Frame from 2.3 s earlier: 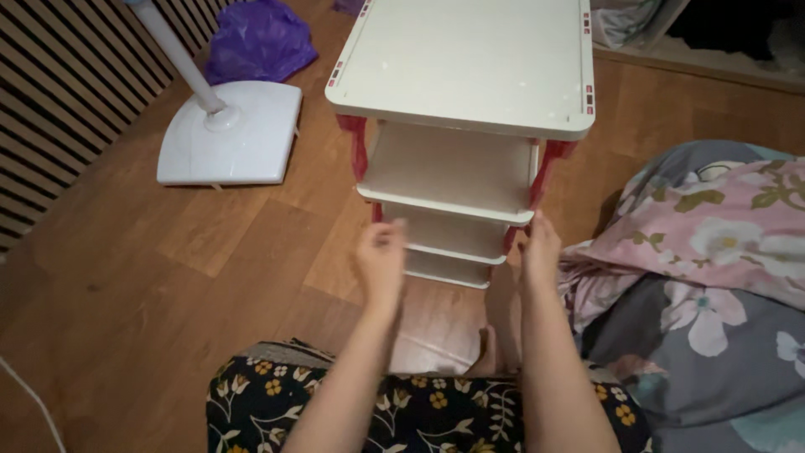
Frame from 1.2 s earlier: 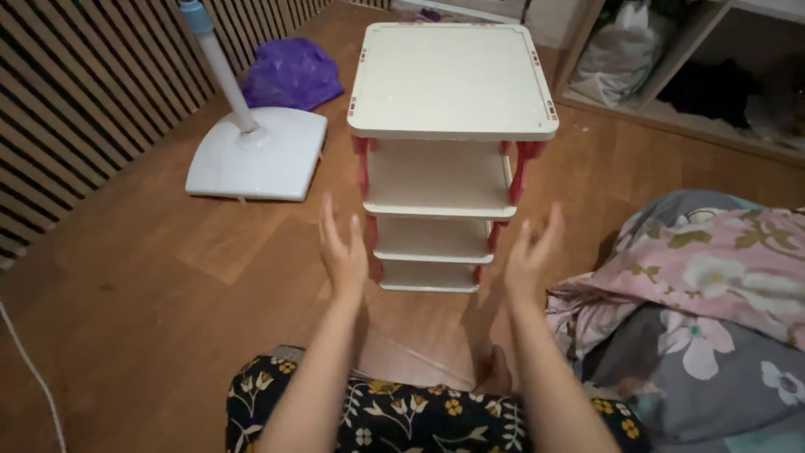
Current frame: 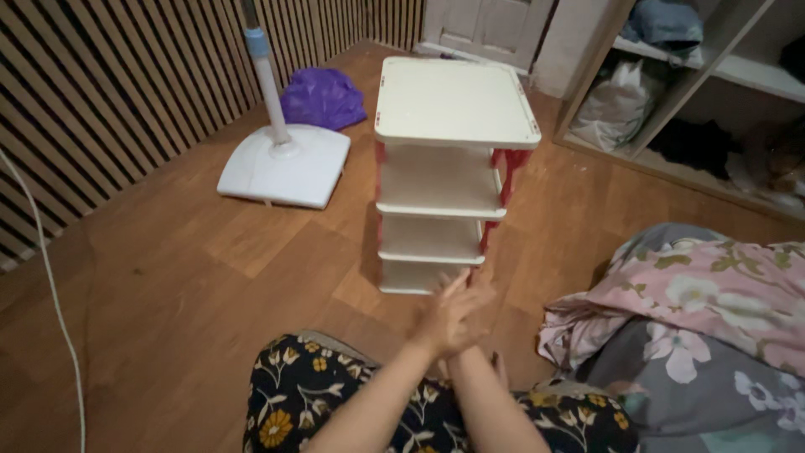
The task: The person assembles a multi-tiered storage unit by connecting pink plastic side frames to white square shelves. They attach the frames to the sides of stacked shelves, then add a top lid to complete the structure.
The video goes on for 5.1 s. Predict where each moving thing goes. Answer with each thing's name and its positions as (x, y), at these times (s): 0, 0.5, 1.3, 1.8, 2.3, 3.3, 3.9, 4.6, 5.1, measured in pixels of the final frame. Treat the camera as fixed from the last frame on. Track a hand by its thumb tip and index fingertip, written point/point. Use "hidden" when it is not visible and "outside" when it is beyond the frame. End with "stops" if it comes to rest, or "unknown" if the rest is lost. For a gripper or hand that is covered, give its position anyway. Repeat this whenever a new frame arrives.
pink and white tiered rack: (443, 182) (443, 182) (443, 182) (427, 157) (434, 165) (392, 249) (394, 227) (390, 236) (392, 238)
pink X-shaped side frame: hidden hidden (447, 251) (417, 244) (374, 264) (320, 289) (330, 273) (339, 290) (338, 293)
white square shelf with pink supports: (418, 277) (418, 277) (418, 277) (382, 243) (313, 207) (272, 248) (293, 225) (284, 244) (283, 246)
left hand: (474, 305)/(469, 274) (425, 220)/(439, 211) (385, 255)/(367, 256) (356, 228)/(395, 218) (330, 221)/(377, 201) (408, 237)/(414, 237) (440, 247)/(435, 232) (446, 256)/(439, 233) (445, 258)/(437, 235)
right hand: (470, 262)/(450, 237) (453, 249)/(443, 218) (482, 203)/(471, 192) (424, 131)/(419, 104) (514, 153)/(510, 126) (522, 263)/(529, 270) (460, 265)/(467, 263) (461, 259)/(464, 251) (460, 261)/(462, 255)

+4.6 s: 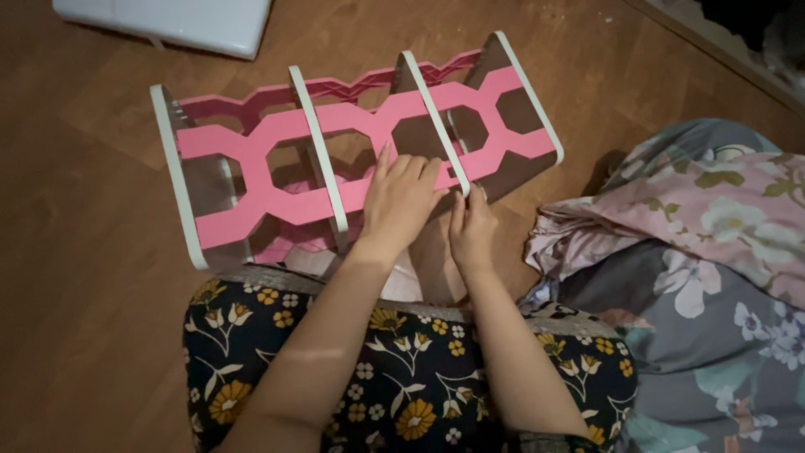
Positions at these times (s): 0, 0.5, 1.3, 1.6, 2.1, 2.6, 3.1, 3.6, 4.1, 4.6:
pink and white tiered rack: (358, 154) (360, 155) (362, 155) (363, 157) (396, 143) (405, 138) (439, 149) (446, 158) (451, 152) (454, 148)
white square shelf with pink supports: (195, 179) (194, 180) (198, 180) (198, 181) (233, 164) (245, 157) (271, 155) (276, 173) (276, 167) (276, 164)
left hand: (442, 196)/(435, 163) (441, 198)/(431, 165) (416, 190)/(392, 147) (380, 177)/(325, 139) (376, 159)/(340, 116) (397, 200)/(367, 146) (398, 205)/(381, 149) (408, 221)/(391, 165) (411, 225)/(402, 166) (412, 219)/(405, 162)
right hand: (458, 195)/(462, 184) (457, 198)/(460, 188) (455, 196)/(461, 187) (459, 195)/(464, 185) (476, 194)/(480, 189) (445, 204)/(447, 193) (412, 230)/(413, 192) (415, 205)/(412, 170) (416, 194)/(412, 181) (418, 193)/(414, 183)

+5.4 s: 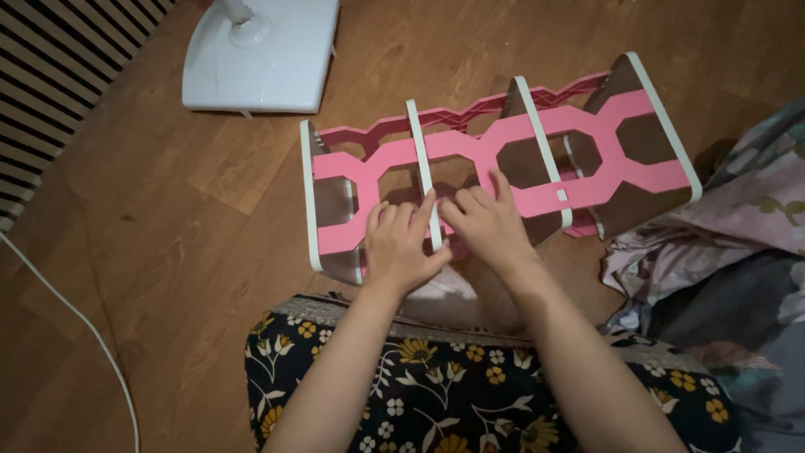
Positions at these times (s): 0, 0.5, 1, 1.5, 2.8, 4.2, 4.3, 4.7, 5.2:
pink and white tiered rack: (497, 164) (499, 167) (504, 168) (499, 173) (473, 146) (484, 166) stops
pink X-shaped side frame: hidden hidden hidden hidden (362, 230) (352, 252) stops
white square shelf with pink supports: (323, 201) (324, 202) (332, 197) (329, 202) (311, 162) (328, 181) (329, 182) stops
left hand: (450, 243)/(434, 190) (448, 245)/(435, 190) (453, 244)/(426, 231) (453, 279)/(434, 264) (424, 215)/(410, 204) (433, 225)/(417, 224) stops
right hand: (454, 217)/(449, 209) (456, 213)/(449, 205) (477, 229)/(473, 196) (553, 263)/(577, 257) (519, 209)/(541, 216) (440, 242)/(442, 231) stops

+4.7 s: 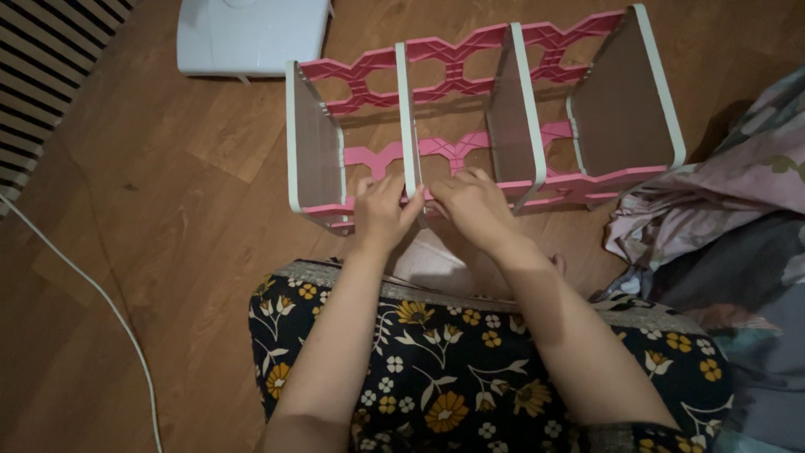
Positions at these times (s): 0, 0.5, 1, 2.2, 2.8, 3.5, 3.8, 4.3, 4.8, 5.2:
pink and white tiered rack: (475, 126) (475, 126) (476, 117) (525, 132) (527, 102) (556, 102) (525, 105) (484, 116) (471, 115) (470, 115)
pink X-shaped side frame: (342, 216) (342, 219) (342, 211) (373, 133) (380, 103) (429, 114) (425, 111) (412, 105) stops
white square shelf with pink supports: (316, 145) (316, 149) (312, 143) (325, 151) (336, 119) (380, 162) (381, 165) (375, 168) (366, 169) (368, 169)
left hand: (424, 187)/(409, 188) (428, 191)/(411, 185) (427, 210)/(396, 174) (452, 201)/(433, 165) (342, 173)/(318, 143) (408, 190)/(389, 168) (412, 201)/(388, 128) (406, 201)/(380, 133) stops
right hand: (434, 203)/(434, 194) (434, 208)/(432, 191) (456, 184)/(456, 173) (467, 191)/(459, 149) (483, 156)/(468, 114) (493, 162)/(512, 117) (451, 191)/(444, 140) (407, 175)/(393, 149) (405, 150)/(399, 141) (404, 161)/(392, 145)

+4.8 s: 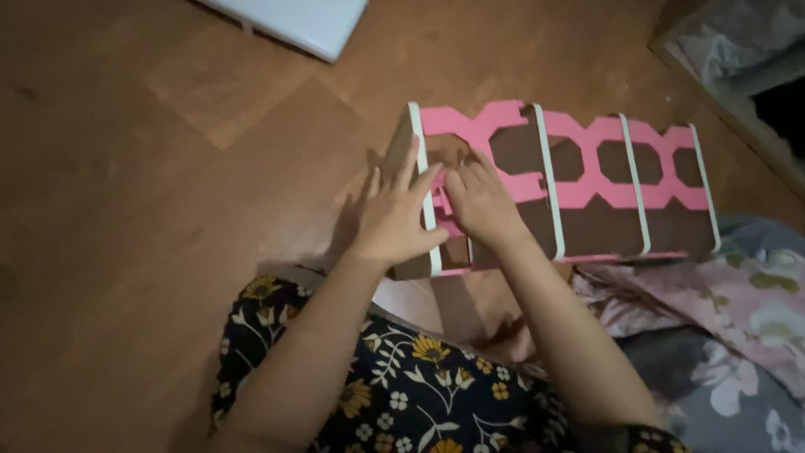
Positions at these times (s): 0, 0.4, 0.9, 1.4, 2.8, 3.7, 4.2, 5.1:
pink and white tiered rack: (560, 186) (561, 186) (573, 195) (570, 198) (573, 201) (591, 194) stops
pink X-shaped side frame: (478, 151) (482, 153) (486, 182) (476, 195) (481, 194) (485, 193) (557, 176) (443, 150)
white square shelf with pink supports: (415, 191) (416, 194) (415, 229) (413, 244) (403, 257) (405, 258) (408, 254) (449, 266)
left hand: (446, 234)/(442, 162) (449, 238)/(441, 159) (453, 204)/(407, 123) (432, 189)/(412, 136) (435, 194)/(411, 149) (438, 197)/(414, 154) (429, 197)/(409, 154) (444, 194)/(437, 156)
right hand: (454, 185)/(452, 175) (450, 196)/(450, 178) (453, 255)/(455, 217) (438, 194)/(442, 144) (436, 168)/(437, 150) (439, 167)/(440, 153) (505, 131)/(514, 120) (393, 186)/(376, 163)

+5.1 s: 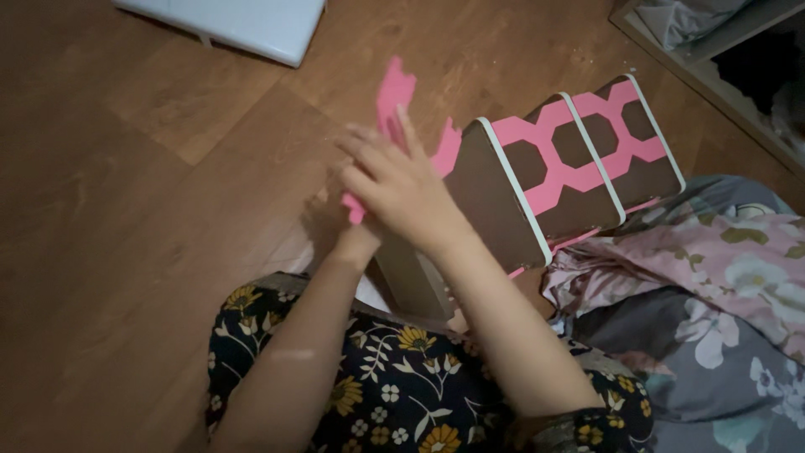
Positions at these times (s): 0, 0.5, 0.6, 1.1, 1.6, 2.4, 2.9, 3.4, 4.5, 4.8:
pink and white tiered rack: (560, 170) (560, 170) (560, 170) (560, 170) (567, 163) (577, 179) (558, 168) stops
pink X-shaped side frame: (400, 145) (293, 134) (285, 139) (288, 189) (286, 204) stops
white square shelf with pink supports: (413, 267) (413, 267) (413, 267) (413, 267) (420, 217) (399, 211) (396, 192) (370, 181) (393, 178) (401, 176)
left hand: (412, 188)/(401, 151) (301, 143)/(309, 134) (281, 146)/(290, 134) (292, 175)/(291, 178) (341, 153)/(306, 151) (428, 209)/(398, 148) (423, 191)/(399, 146) (385, 168)/(370, 147) (395, 172)/(385, 161) (388, 185)/(387, 167)
right hand: (357, 186)/(336, 165) (367, 224)/(355, 176) (408, 227)/(402, 186) (484, 307)/(461, 272) (450, 273)/(455, 262) (436, 164)/(463, 171) (429, 137)/(439, 135) (508, 235)/(513, 209) (401, 211)/(417, 178) (392, 199)/(419, 188)

